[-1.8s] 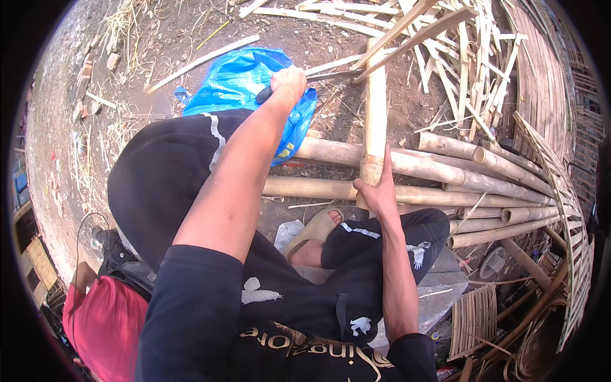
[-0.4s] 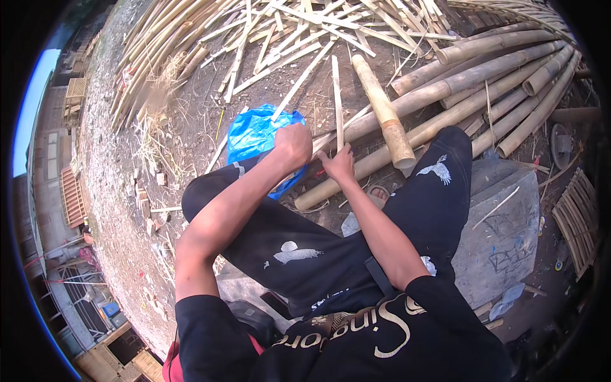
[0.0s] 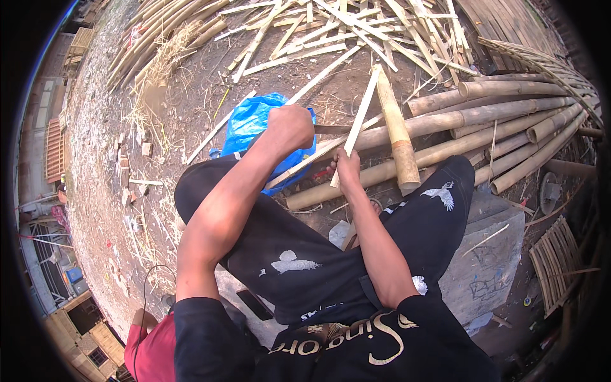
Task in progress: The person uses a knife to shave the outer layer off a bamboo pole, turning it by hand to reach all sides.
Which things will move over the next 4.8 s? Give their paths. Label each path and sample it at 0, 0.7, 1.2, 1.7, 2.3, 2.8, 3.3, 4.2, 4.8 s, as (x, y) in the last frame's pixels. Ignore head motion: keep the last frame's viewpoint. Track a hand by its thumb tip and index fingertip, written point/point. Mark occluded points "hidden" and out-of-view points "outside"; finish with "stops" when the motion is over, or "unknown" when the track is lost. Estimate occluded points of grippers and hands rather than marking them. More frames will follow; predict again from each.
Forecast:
knife with dark handle: (323, 130) (257, 78) (279, 71) (291, 95) (264, 77) (258, 78) (259, 80) (238, 64) (271, 43)
split bamboo strip: (359, 119) (333, 136) (375, 5) (373, 80) (394, 22) (388, 62) (375, 46) (343, 11) hidden
split bamboo strip: (323, 151) (323, 151) (323, 151) (323, 151) (323, 151) (323, 151) (323, 151) (323, 151) (336, 132)
left hand: (294, 137)/(293, 133) (236, 99)/(228, 97) (249, 88)/(253, 80) (269, 103)/(272, 93) (295, 83)/(305, 76) (288, 84)/(298, 73) (286, 96)/(296, 79) (290, 37)/(286, 30) (308, 28)/(311, 25)
right hand: (338, 148)/(338, 151) (345, 145)/(338, 148) (382, 25)/(371, 23) (388, 85)/(378, 87) (410, 21)/(402, 28) (409, 70)/(395, 70) (391, 47)/(378, 50) (307, 163)/(332, 160) (311, 170)/(313, 170)

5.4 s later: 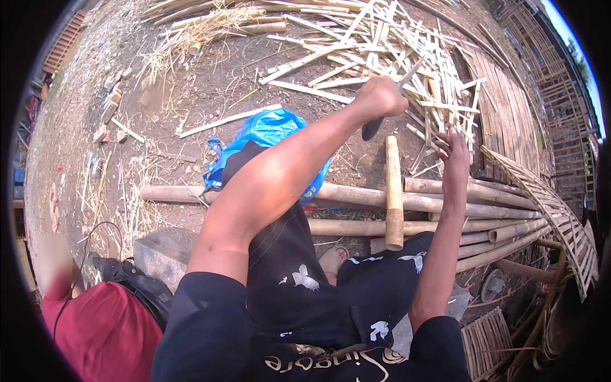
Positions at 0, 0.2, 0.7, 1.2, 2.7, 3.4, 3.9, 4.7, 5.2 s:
knife with dark handle: (396, 90) (420, 135) (405, 199) (411, 200) (406, 200) (412, 197) hidden hidden hidden
left hand: (401, 103)/(386, 102) (422, 149)/(409, 153) (398, 201)/(378, 192) unknown
right hand: (454, 129)/(446, 126) (424, 193)/(396, 187) (416, 212)/(400, 216) (416, 204)/(400, 210) (417, 201)/(400, 205) (421, 193)/(412, 204) (421, 187)/(410, 195) (418, 175)/(412, 183) (420, 175)/(416, 183)

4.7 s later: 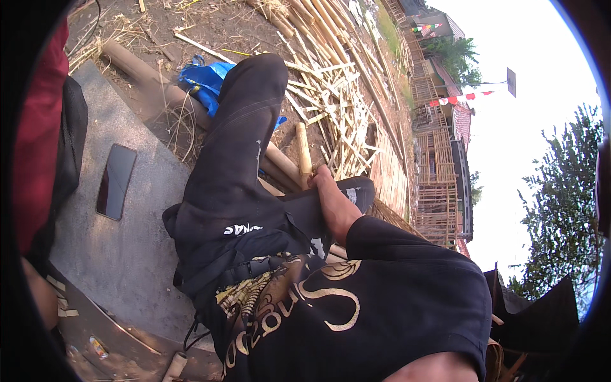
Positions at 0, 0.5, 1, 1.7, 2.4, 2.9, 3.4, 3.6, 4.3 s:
knife with dark handle: hidden hidden (328, 192) (315, 177) (302, 163) (301, 177) (304, 178) stops
long hollow bamboo tube: hidden hidden hidden hidden hidden hidden hidden (353, 63) (387, 97)
left hand: (151, 366)/(140, 364) (139, 348)/(124, 342) (109, 332)/(90, 317) (160, 186)/(154, 156) (308, 124)/(302, 99) unknown
right hand: (325, 171)/(318, 175) (328, 170)/(323, 174) (338, 187)/(328, 191) (311, 170)/(303, 182) (282, 174)/(287, 178) (298, 180)/(295, 193) (299, 181)/(296, 193) (299, 182)/(296, 194) (297, 181)/(292, 189)

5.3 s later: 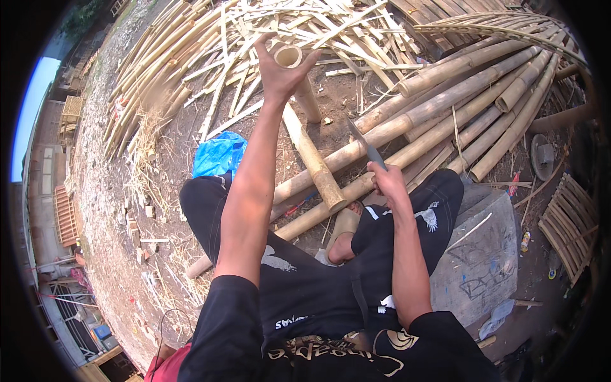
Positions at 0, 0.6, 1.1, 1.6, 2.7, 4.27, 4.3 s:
knife with dark handle: (369, 149) (342, 100) (302, 111) (291, 116) (284, 108) (253, 77) (253, 78)
long hollow bamboo tube: (304, 91) (290, 99) (289, 109) (293, 111) (286, 98) (270, 99) (270, 100)
left hand: (319, 54)/(278, 36) (312, 91)/(293, 67) (312, 98)/(291, 75) (310, 98)/(294, 74) (288, 96)/(279, 82) (260, 88)/(260, 107) (257, 89)/(258, 108)
right hand: (370, 158)/(370, 172) (367, 166)/(350, 180) (326, 149)/(323, 165) (311, 127)/(314, 159) (285, 127)/(295, 150) (303, 191)/(310, 181) (307, 186)/(312, 180)

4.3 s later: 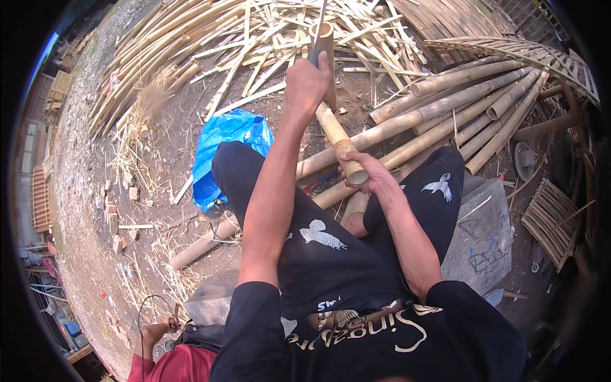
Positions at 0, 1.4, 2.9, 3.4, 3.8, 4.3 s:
knife with dark handle: (316, 46) (304, 57) (312, 43) stops
short thick bamboo piece: (337, 137) (334, 61) (542, 60) (363, 75) (507, 15) (364, 61)
long hollow bamboo tube: (327, 69) (317, 81) (323, 75) (320, 82) (319, 80) (324, 79)
left hand: (321, 56)/(310, 76) (296, 77)/(287, 77) (280, 68)/(274, 63) (276, 67)/(273, 63) (277, 69)/(273, 62) (277, 63)/(274, 59)
right hand: (342, 157)/(339, 156) (351, 108)/(364, 106) unknown

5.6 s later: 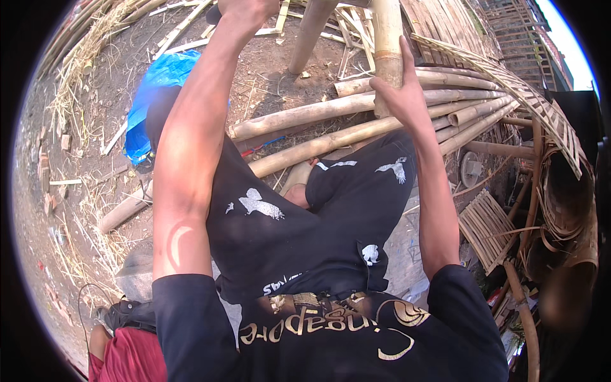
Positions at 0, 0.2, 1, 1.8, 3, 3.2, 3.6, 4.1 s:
knife with dark handle: (286, 2) outside outside (292, 4) (302, 9) (306, 11) outside outside
short thick bamboo piece: (388, 38) (426, 31) (357, 84) (340, 19) (348, 26) (358, 28) outside (395, 36)
long hollow bamboo tube: (309, 33) (309, 29) (298, 29) (308, 47) (308, 43) (313, 43) (321, 34) (323, 35)
left hand: outside outside outside (236, 12)/(231, 2) (268, 8)/(267, 10) (270, 10)/(269, 11) outside/(246, 6) outside/(266, 3)
right hand: (395, 70)/(432, 34) (442, 58)/(432, 40) (356, 109)/(367, 90) (337, 90)/(360, 35) (342, 55)/(375, 20) (347, 66)/(377, 30) (344, 44)/(368, 10) (397, 46)/(433, 23)

